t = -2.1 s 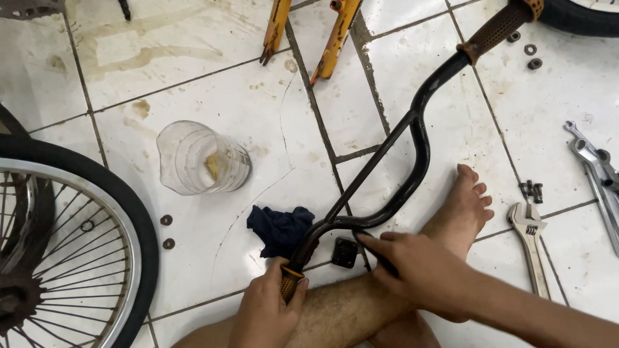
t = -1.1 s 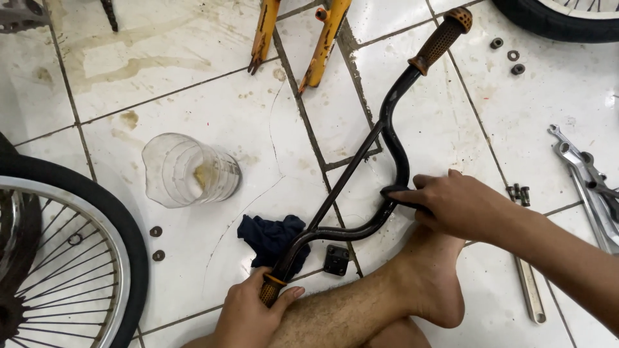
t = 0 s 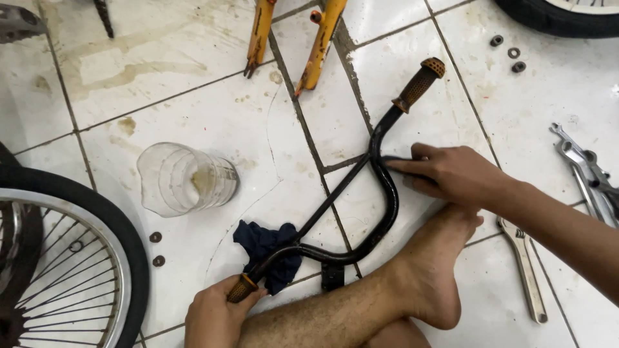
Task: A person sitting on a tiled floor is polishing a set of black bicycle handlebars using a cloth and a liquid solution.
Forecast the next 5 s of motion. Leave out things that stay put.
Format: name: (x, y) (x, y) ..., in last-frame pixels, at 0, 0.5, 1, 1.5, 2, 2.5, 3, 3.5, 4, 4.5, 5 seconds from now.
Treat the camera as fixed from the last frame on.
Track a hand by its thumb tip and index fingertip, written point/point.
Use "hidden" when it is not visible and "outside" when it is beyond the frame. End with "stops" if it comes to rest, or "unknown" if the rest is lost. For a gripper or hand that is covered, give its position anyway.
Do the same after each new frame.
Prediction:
black bicycle handlebars with brown grips: (335, 195) (334, 200) (334, 197) (335, 199) (343, 196) (349, 187) (353, 204) stops
small black brush: (406, 169) (395, 173) (396, 142) (382, 158) (411, 143) (422, 163) (415, 190) (424, 179) (409, 178) (407, 173) (385, 156)
left hand: (266, 299)/(255, 304) (265, 296)/(256, 297) (265, 287)/(251, 289) (262, 276)/(243, 274) (264, 277)/(236, 274) (276, 296)/(244, 283) (296, 301)/(271, 288) (296, 294)/(281, 308) (296, 286)/(278, 291) (291, 283)/(278, 291) (286, 281)/(270, 278)
right hand: (414, 193)/(386, 176) (407, 182)/(382, 158) (396, 165)/(378, 137) (396, 159)/(385, 127) (410, 160)/(405, 121) (423, 182)/(418, 135) (416, 206)/(410, 162) (422, 198)/(424, 152) (406, 196)/(413, 155) (402, 196)/(410, 155) (383, 184)/(385, 146)

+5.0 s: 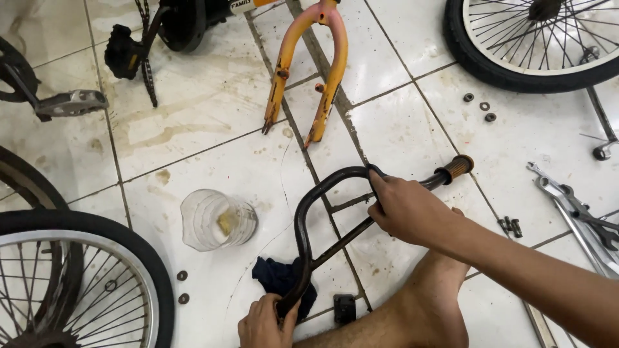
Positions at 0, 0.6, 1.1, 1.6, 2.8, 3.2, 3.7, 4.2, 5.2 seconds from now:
black bicycle handlebars with brown grips: (356, 232) (383, 215) (376, 219) (371, 220) (368, 217) (364, 219) (369, 216) stops
small black brush: (378, 184) (315, 230) (340, 263) (419, 218) (413, 212) (383, 236) (353, 251) (332, 267) (330, 256)
left hand: (296, 305)/(281, 303) (299, 296)/(289, 289) (299, 293)/(287, 288) (302, 289)/(290, 288) (302, 288)/(291, 286) (303, 286)/(292, 290) (305, 287)/(292, 288) (305, 287)/(293, 294) (321, 296)/(300, 305)
right hand: (378, 207)/(377, 176) (328, 254)/(307, 219) (358, 293)/(327, 254) (420, 239)/(411, 196) (411, 232)/(408, 191) (385, 256)/(373, 213) (362, 278)/(344, 239) (345, 297)/(322, 257) (342, 288)/(318, 249)

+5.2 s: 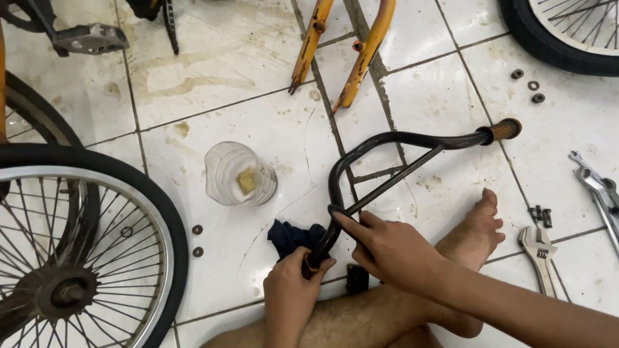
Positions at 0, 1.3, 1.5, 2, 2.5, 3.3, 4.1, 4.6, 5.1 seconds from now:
black bicycle handlebars with brown grips: (391, 183) (390, 183) (384, 189) (375, 206) (365, 213) (347, 218) (367, 213) (384, 217) (392, 221)
small black brush: (348, 224) (411, 191) (403, 210) (456, 183) (468, 184) (458, 188) (446, 187) (434, 168) (386, 204)
left hand: (334, 264)/(312, 272) (338, 268)/(315, 280) (324, 272)/(305, 285) (314, 286)/(300, 285) (301, 286)/(289, 285) (294, 288)/(276, 288) (302, 278)/(279, 270) (300, 265)/(282, 259) (298, 260)/(283, 262)
right hand: (360, 257)/(337, 216) (410, 211)/(405, 170) (405, 229)/(392, 184) (452, 206)/(462, 162) (460, 204)/(471, 167) (455, 210)/(460, 171) (442, 207)/(442, 165) (432, 188)/(432, 138) (392, 229)/(370, 176)

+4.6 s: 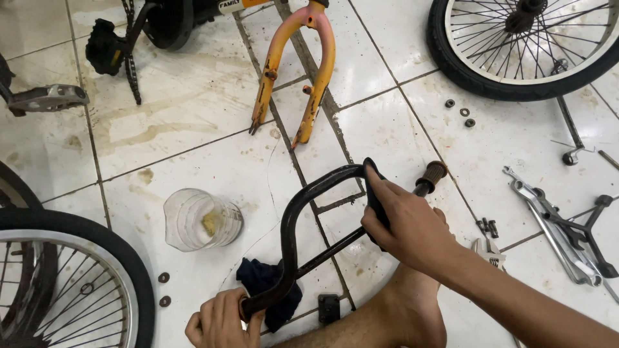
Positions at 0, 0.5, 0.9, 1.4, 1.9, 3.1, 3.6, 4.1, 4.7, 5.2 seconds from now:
black bicycle handlebars with brown grips: (343, 243) (349, 247) (345, 256) (353, 254) (356, 248) (338, 237) (344, 233) (355, 243) (348, 249) (338, 237)
small black brush: (374, 195) (331, 234) (351, 238) (396, 219) (317, 258) (393, 223) (330, 270) (328, 290) (410, 236) (402, 227)
left hand: (264, 300)/(247, 296) (261, 296)/(246, 299) (258, 295)/(246, 300) (253, 292)/(247, 302) (257, 295)/(249, 304) (258, 296)/(253, 290) (262, 302)/(259, 284) (259, 312)/(270, 287) (260, 313)/(276, 284) (261, 306)/(269, 275)
right hand: (374, 214)/(371, 168) (338, 256)/(314, 208) (356, 256)/(339, 207) (393, 236)/(381, 190) (332, 285)/(305, 244) (396, 246)/(382, 207) (335, 290)/(315, 244) (338, 310)/(306, 273) (419, 256)/(396, 218) (404, 247)/(387, 208)

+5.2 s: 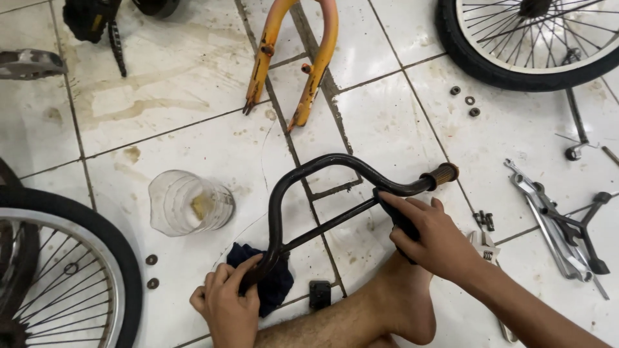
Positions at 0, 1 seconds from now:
black bicycle handlebars with brown grips: (331, 224) (347, 201)
small black brush: (398, 217) (303, 256)
left hand: (250, 290)/(259, 260) (287, 292)/(274, 264)
right hand: (398, 237)/(382, 197) (317, 284)/(289, 251)

